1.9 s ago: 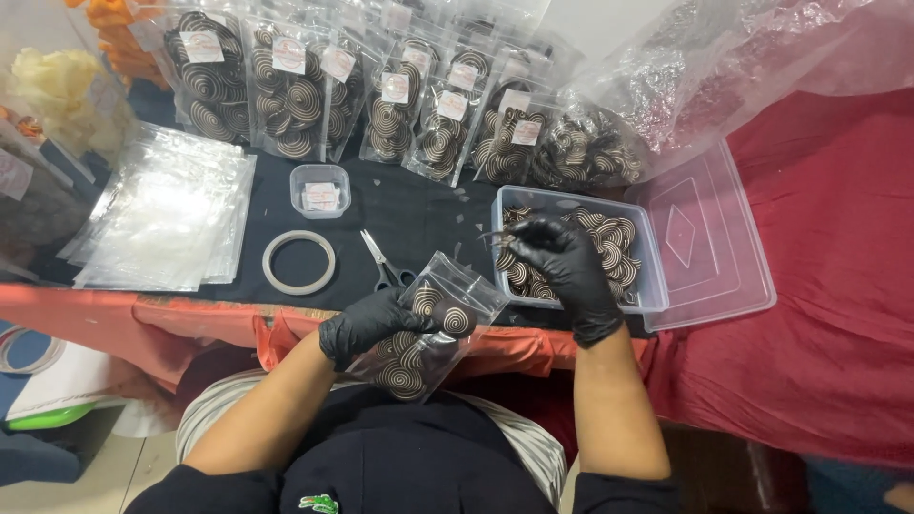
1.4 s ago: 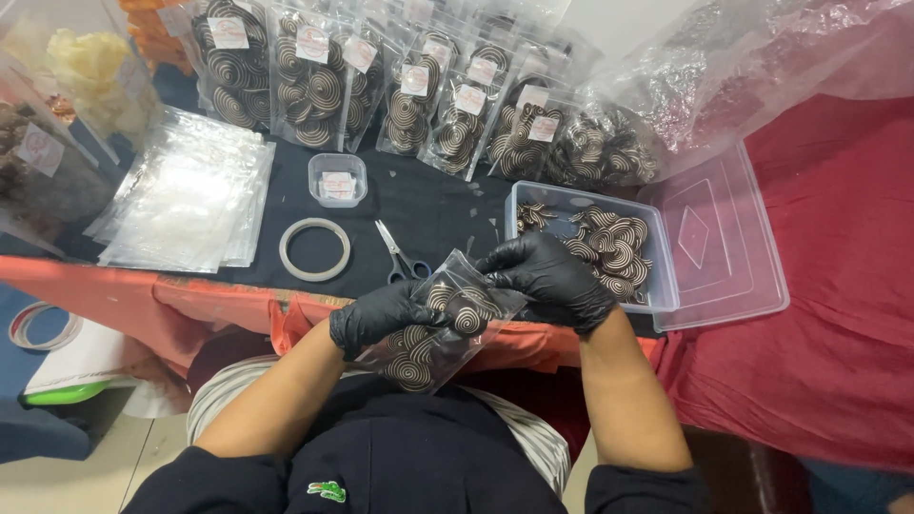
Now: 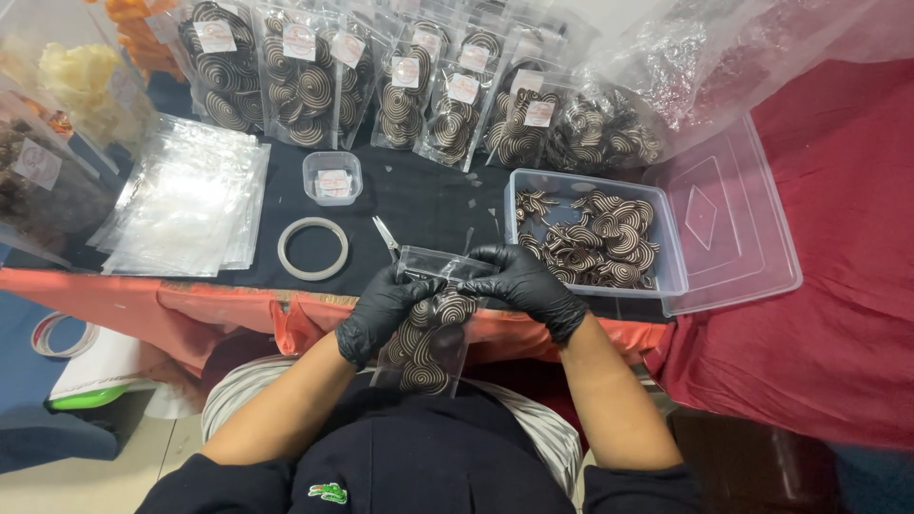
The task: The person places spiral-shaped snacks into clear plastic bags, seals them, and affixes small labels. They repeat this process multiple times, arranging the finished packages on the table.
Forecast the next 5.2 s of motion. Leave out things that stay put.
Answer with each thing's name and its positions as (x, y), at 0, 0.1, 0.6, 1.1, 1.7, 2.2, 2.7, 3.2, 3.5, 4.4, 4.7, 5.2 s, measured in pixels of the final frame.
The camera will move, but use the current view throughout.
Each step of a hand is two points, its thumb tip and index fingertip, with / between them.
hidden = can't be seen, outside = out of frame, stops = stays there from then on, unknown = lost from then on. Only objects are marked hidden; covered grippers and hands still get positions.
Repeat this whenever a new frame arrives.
clear zip bag filled with spiral snacks: (430, 323) (431, 320) (435, 306) (444, 248) (445, 233) (446, 227) (441, 213) (468, 212) (462, 195) (437, 179) stops
small white label with red print: hidden hidden hidden hidden hidden hidden hidden hidden hidden (355, 143) (362, 229) (363, 246)
left hand: (443, 289)/(439, 273) (447, 285)/(441, 270) (449, 265)/(445, 258) (440, 197)/(435, 189) (441, 186)/(439, 179) (449, 190)/(447, 182) (439, 183)/(436, 176) (442, 182)/(443, 182) (451, 242)/(437, 198) (371, 280)/(372, 265) (412, 290)/(405, 267) (314, 279)/(313, 253)
right hand: (458, 289)/(459, 261) (452, 287)/(453, 266) (453, 267)/(456, 264) (470, 209)/(471, 203) (449, 198)/(449, 183) (449, 195)/(450, 182) (472, 182)/(471, 166) (488, 186)/(489, 167) (480, 164)/(477, 152) (358, 139)/(351, 128) (366, 225)/(361, 220) (348, 221)/(335, 205)

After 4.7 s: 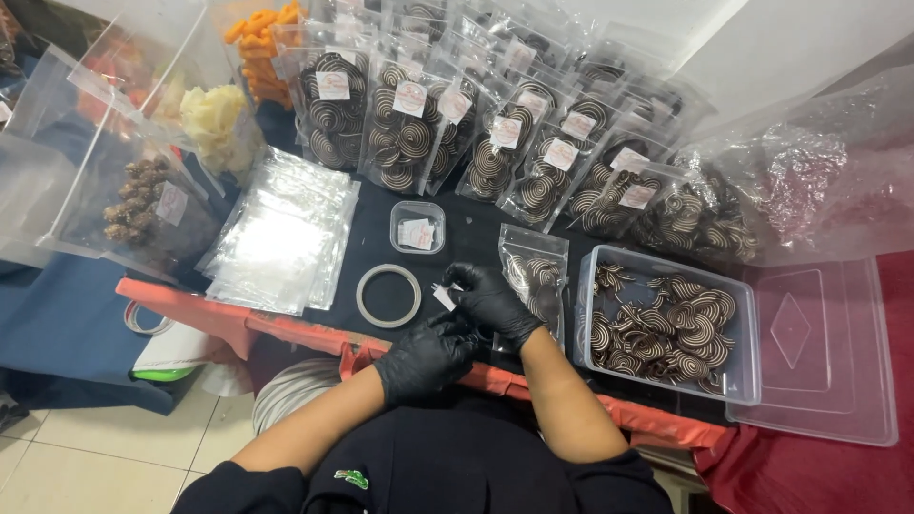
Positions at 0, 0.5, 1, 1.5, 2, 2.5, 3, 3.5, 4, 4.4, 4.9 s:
roll of clear tape: (387, 296) (388, 295) (396, 314) (382, 311) (386, 309) hidden hidden hidden hidden hidden hidden
scissors with blue-black handles: (465, 297) (465, 297) (465, 297) (465, 297) (465, 297) (465, 297) (474, 302) (460, 296) (454, 307) (425, 354) (433, 345)
left hand: (487, 376)/(482, 348) (392, 336)/(395, 312) (406, 338)/(406, 316) (434, 332)/(413, 328) (434, 330)/(418, 317) (404, 317)/(389, 313) (413, 313)/(400, 304) stops
right hand: (447, 290)/(443, 283) (432, 285)/(423, 269) (452, 312)/(453, 309) (461, 306)/(474, 313) (468, 311)/(461, 293) (423, 355)/(426, 311) (484, 316)/(477, 295) (462, 295)/(473, 293) (464, 330)/(465, 292) (431, 355)/(416, 378) (433, 348)/(419, 363)

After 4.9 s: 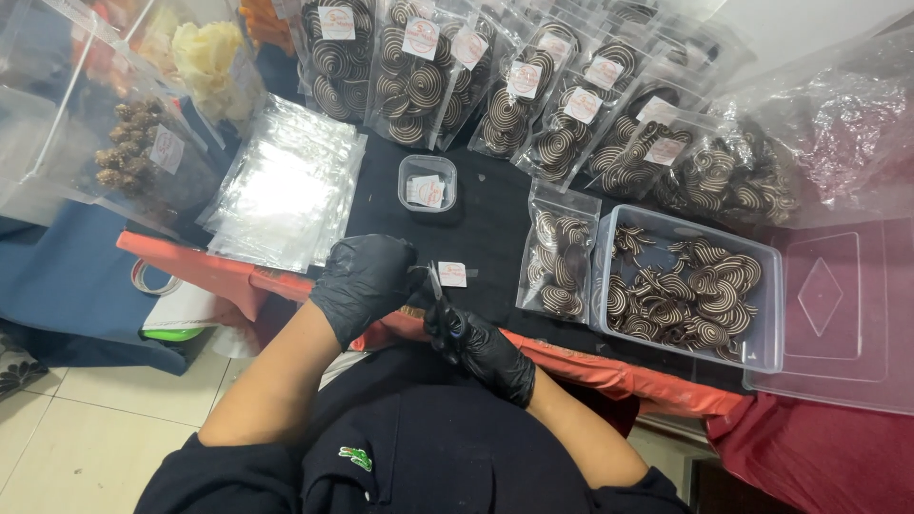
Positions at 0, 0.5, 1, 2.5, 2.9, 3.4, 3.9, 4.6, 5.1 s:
clear zip bag filled with spiral snacks: (558, 253) (558, 253) (558, 253) (558, 253) (558, 253) (546, 250) (546, 265) (548, 271) (548, 274)
small white label with red print: (451, 274) (454, 271) (455, 273) (457, 238) (525, 278) (555, 288) (560, 245) (554, 255) (553, 261)
roll of clear tape: hidden (390, 252) (376, 252) stops
scissors with blue-black handles: (440, 301) (459, 301) (458, 305) (480, 275) (490, 268) stops
left hand: (417, 272)/(405, 267) (419, 280)/(409, 268) (393, 284)/(389, 275) (459, 241)/(447, 233) (519, 267)/(507, 256) (529, 227)/(521, 228) (498, 248)/(502, 240) (550, 255)/(535, 236) (551, 261)/(537, 236)
right hand: (440, 309)/(425, 326) (456, 309)/(439, 332) (449, 314)/(449, 340) (473, 296)/(477, 285) (538, 280)/(540, 277) (576, 295)/(578, 291) (576, 254)/(581, 248) (576, 263)/(581, 268) (581, 260)/(590, 268)

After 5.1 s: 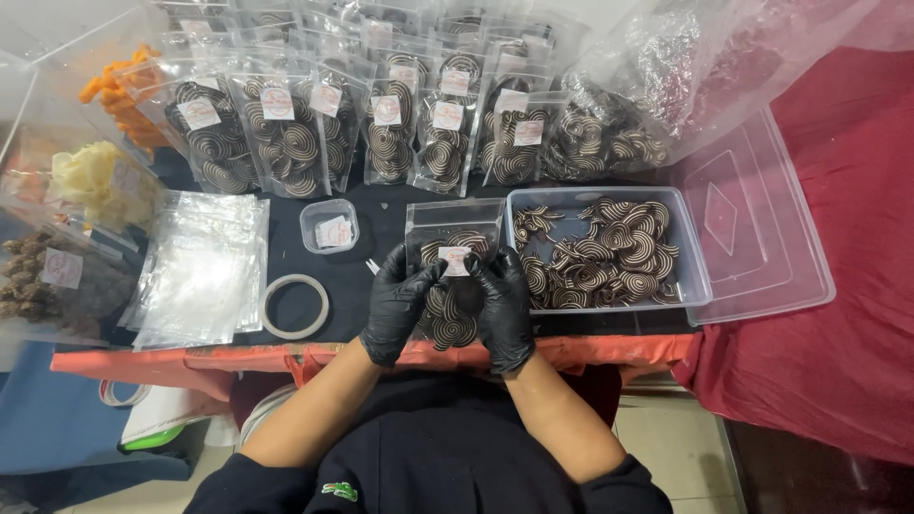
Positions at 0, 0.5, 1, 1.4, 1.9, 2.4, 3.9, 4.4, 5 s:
clear zip bag filled with spiral snacks: (451, 274) (447, 279) (437, 275) (427, 152) (371, 139) (381, 138) stops
small white label with red print: (454, 261) (448, 261) (438, 264) (428, 134) (369, 114) (379, 112) stops
empty clear zip bag: hidden hidden hidden hidden hidden (177, 262) (215, 260) (291, 281) (472, 320)
left hand: (445, 261)/(429, 242) (423, 256)/(427, 247) (380, 262)/(388, 245) (375, 303)/(361, 270) (377, 313)/(370, 281) (377, 311)/(372, 279) (251, 225)/(200, 209) (342, 293)/(338, 276) (482, 365)/(475, 325)
right hand: (469, 252)/(483, 257) (488, 248)/(483, 261) (480, 238)/(475, 232) (472, 116)/(468, 109) (406, 109)/(403, 101) (401, 108)/(412, 93) (443, 301)/(439, 296) (445, 295)/(446, 283) (478, 364)/(488, 332)

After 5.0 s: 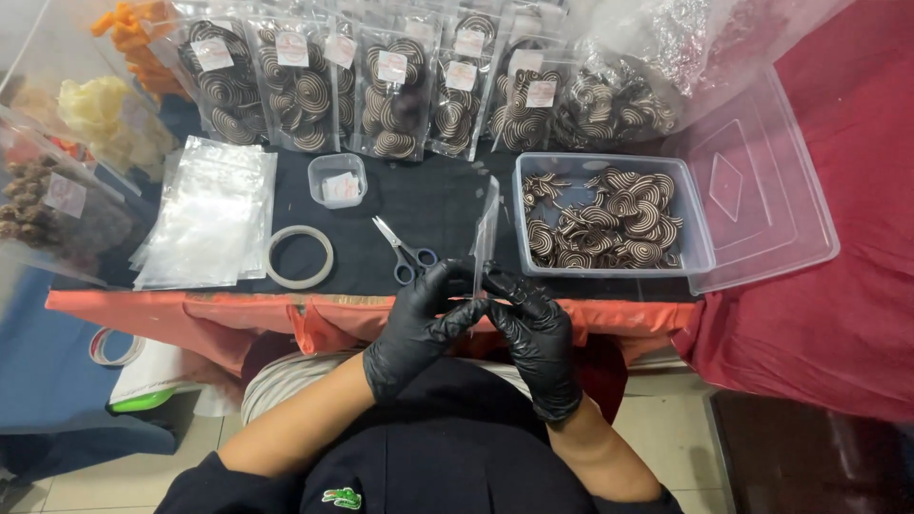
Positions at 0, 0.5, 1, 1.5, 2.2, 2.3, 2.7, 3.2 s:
empty clear zip bag: (484, 240) (483, 238) (441, 235) (441, 266) (434, 262) (442, 264) (471, 284) (466, 280)
left hand: (489, 303)/(483, 263) (460, 286)/(467, 279) (486, 292)/(481, 298) (485, 313)/(465, 307) (484, 314)/(508, 252) (500, 319)/(516, 272) (449, 316)/(475, 262) (469, 322)/(476, 268)
right hand: (484, 304)/(494, 273) (469, 300)/(481, 277) (491, 296)/(480, 263) (527, 284)/(526, 267) (513, 302)/(516, 291) (500, 296)/(502, 282) (482, 313)/(486, 281) (493, 318)/(489, 284)

